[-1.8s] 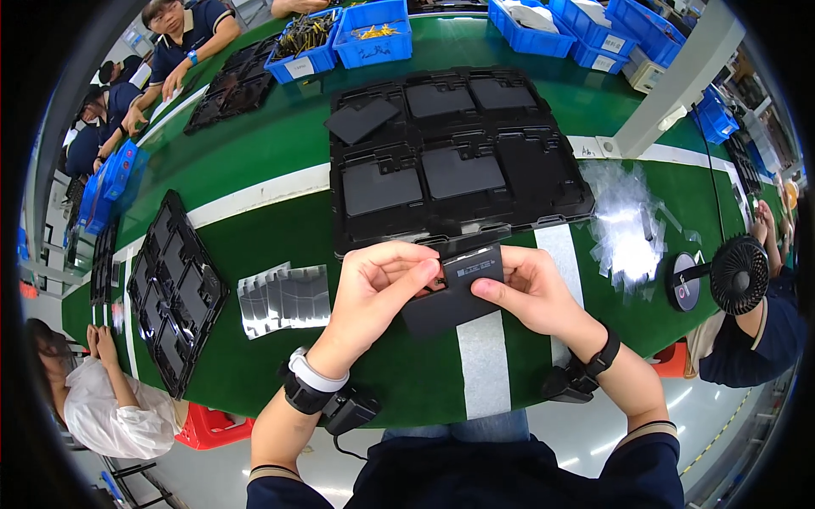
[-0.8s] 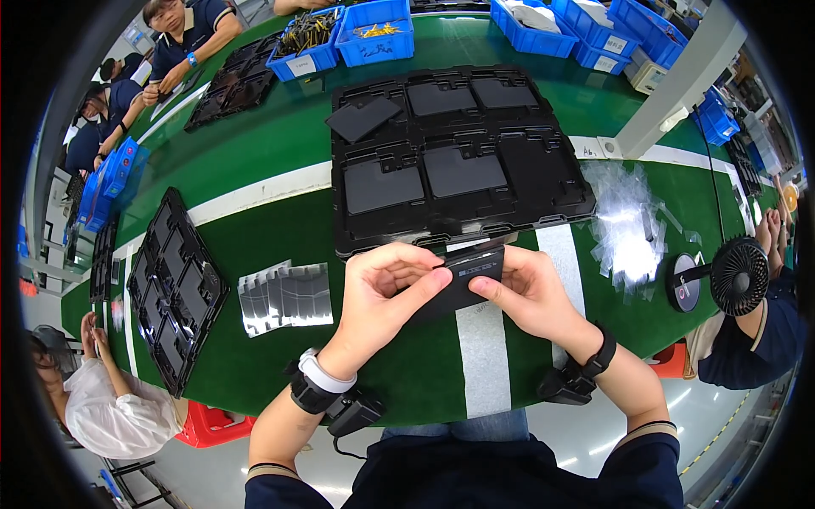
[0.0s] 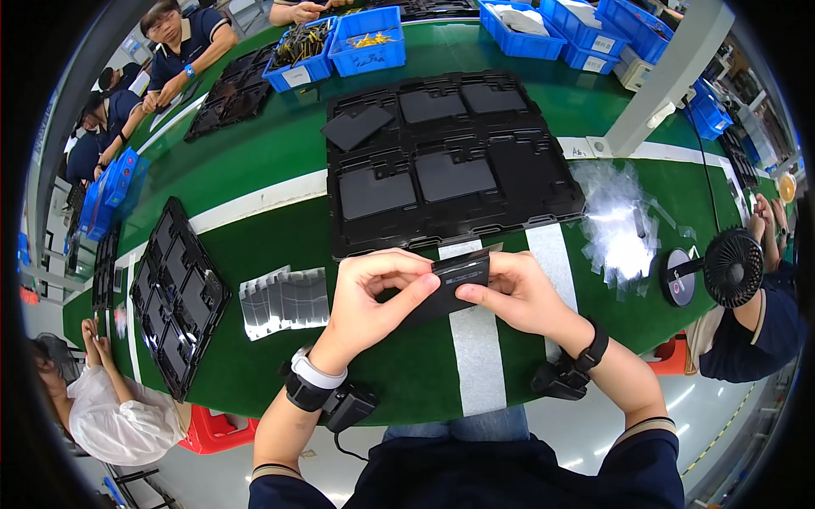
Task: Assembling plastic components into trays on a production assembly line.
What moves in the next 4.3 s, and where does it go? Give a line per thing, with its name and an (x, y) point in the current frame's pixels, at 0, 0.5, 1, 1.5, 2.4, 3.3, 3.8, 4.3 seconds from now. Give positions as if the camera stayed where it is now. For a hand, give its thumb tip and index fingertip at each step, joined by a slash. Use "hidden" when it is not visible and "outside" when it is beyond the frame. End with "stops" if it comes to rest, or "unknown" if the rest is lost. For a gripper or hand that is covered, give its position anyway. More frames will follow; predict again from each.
black L-shaped battery pack: (446, 290) (448, 272) (432, 262) (430, 265) (433, 283) (430, 311) (457, 275) (452, 294)
small clear backing strip: (469, 253) (471, 239) (466, 237) (438, 337) stops
left hand: (431, 283)/(432, 276) (436, 277)/(437, 262) (423, 263)/(419, 251) (415, 255)/(412, 249) (424, 268)/(421, 263) (428, 284)/(425, 288) (417, 258)/(438, 259) (437, 283)/(444, 276)
right hand: (457, 294)/(447, 276) (468, 274)/(456, 250) (490, 238)/(494, 251) (468, 279)/(466, 226) (476, 284)/(465, 257) (469, 318)/(457, 302) (467, 275)/(464, 267) (471, 259)/(464, 280)

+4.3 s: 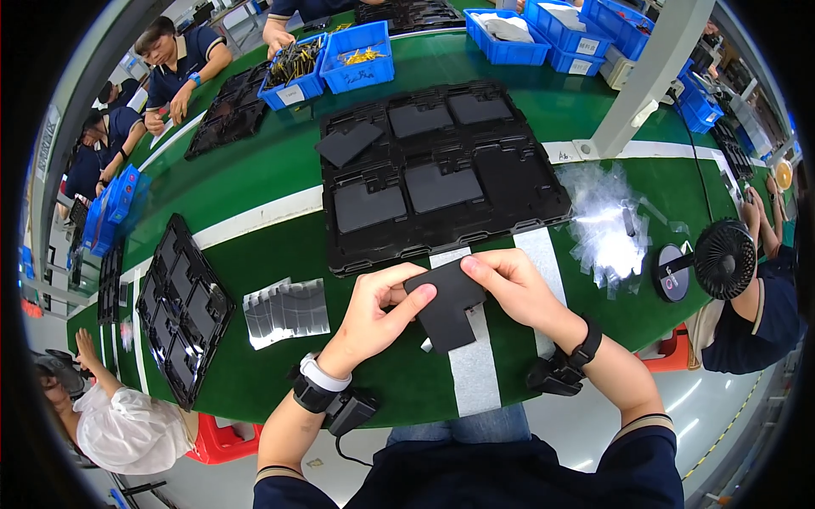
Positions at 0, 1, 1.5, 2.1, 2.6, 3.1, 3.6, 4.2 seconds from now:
black L-shaped battery pack: (444, 300) (515, 180) (510, 176) (515, 165) stops
left hand: (431, 290)/(438, 283) (294, 307)/(296, 297) (147, 215)/(141, 213) (469, 275)/(487, 236) (479, 278)/(494, 232) (487, 285)/(497, 233) (483, 285)/(497, 233) (311, 311)/(304, 279)
right hand: (463, 266)/(457, 286) (528, 177)/(536, 155) (511, 208)/(518, 176) (470, 289)/(469, 278) (417, 364)/(401, 355) (421, 372)/(399, 356) (427, 363)/(403, 342) (454, 313)/(471, 295)

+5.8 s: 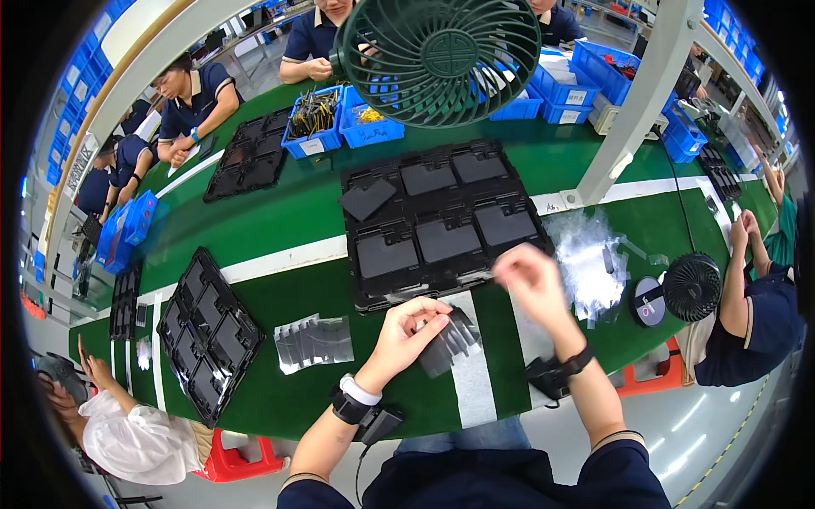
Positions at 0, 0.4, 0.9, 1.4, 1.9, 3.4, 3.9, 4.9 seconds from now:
black L-shaped battery pack: (448, 239) (448, 239) (446, 246) (444, 301) (446, 310) (496, 354) (502, 360) (498, 363)
clear film sheet with black labels: (448, 341) (448, 347) (448, 350) (444, 350) (444, 350) (452, 353) (455, 363) (455, 366)
left hand: (448, 323)/(452, 314) (452, 334)/(452, 319) (453, 337)/(452, 324) (429, 312)/(428, 298) (429, 309)/(426, 301) (457, 356)/(458, 334) (462, 371)/(461, 344) (461, 371)/(459, 347)
right hand: (501, 270)/(502, 272) (517, 247)/(516, 220) (454, 255)/(460, 233) (453, 314)/(457, 298) (457, 306)/(464, 298) (499, 375)/(481, 334) (510, 396)/(491, 359) (505, 401)/(489, 364)

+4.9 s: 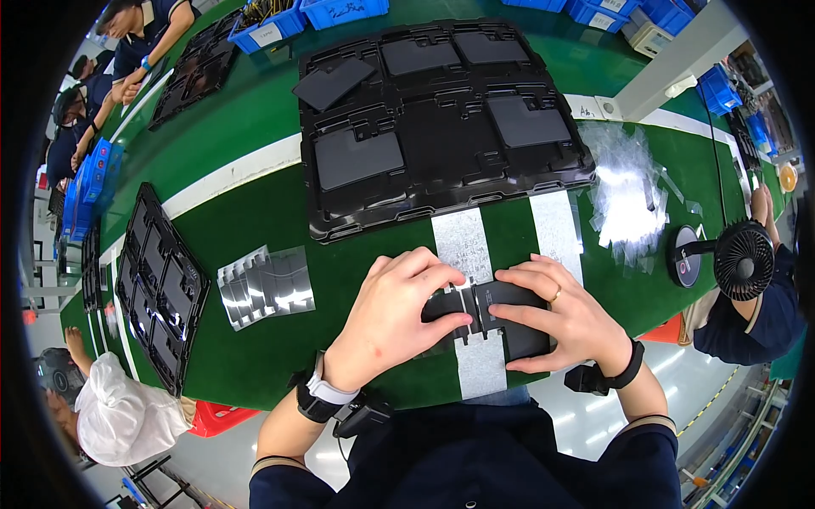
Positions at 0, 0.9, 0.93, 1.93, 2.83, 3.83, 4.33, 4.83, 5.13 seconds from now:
black L-shaped battery pack: (514, 318) (428, 245) (427, 247) (441, 273) (439, 242) (423, 258) (416, 248) (423, 266) (420, 264)
clear film sheet with black labels: (452, 312) (424, 177) (422, 173) (428, 184) (449, 187) (446, 185) (438, 169) stops
left hand: (461, 320)/(459, 288) (413, 245)/(406, 230) (414, 243)/(405, 225) (432, 263)/(419, 239) (426, 263)/(422, 249) (420, 250)/(418, 242) (405, 239)/(403, 237) (417, 251)/(415, 246) (416, 254)/(413, 247)
right hand: (515, 361)/(500, 314) (451, 249)/(457, 186) (454, 245)/(455, 196) (466, 232)/(472, 229) (446, 261)/(443, 241) (469, 222)/(474, 225) (474, 218)/(453, 206) (466, 258)/(448, 220) (465, 264)/(451, 232)

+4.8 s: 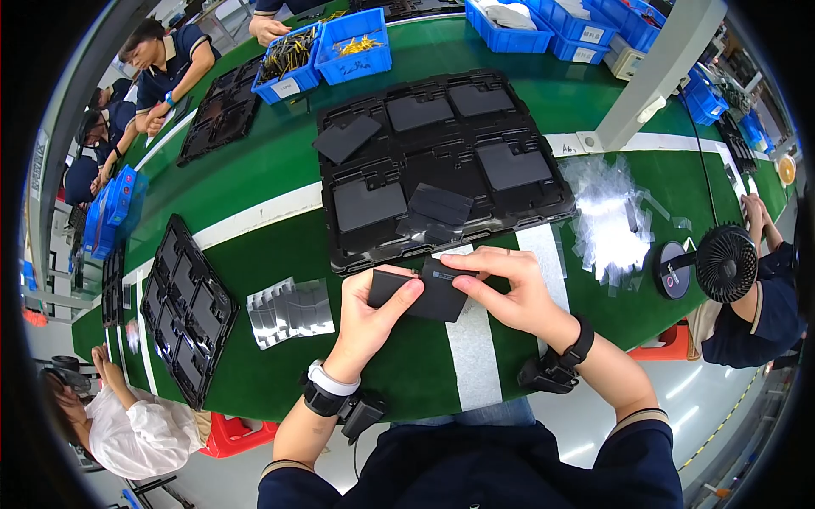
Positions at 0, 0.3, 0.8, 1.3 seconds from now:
black L-shaped battery pack: (424, 294) (422, 292) (426, 298) (427, 317)
left hand: (419, 282)/(418, 278) (418, 284)/(416, 279) (425, 288)/(420, 284) (423, 291)/(422, 295)
right hand: (460, 286)/(443, 255) (459, 291)/(445, 265) (454, 281)/(470, 287) (471, 310)/(430, 284)

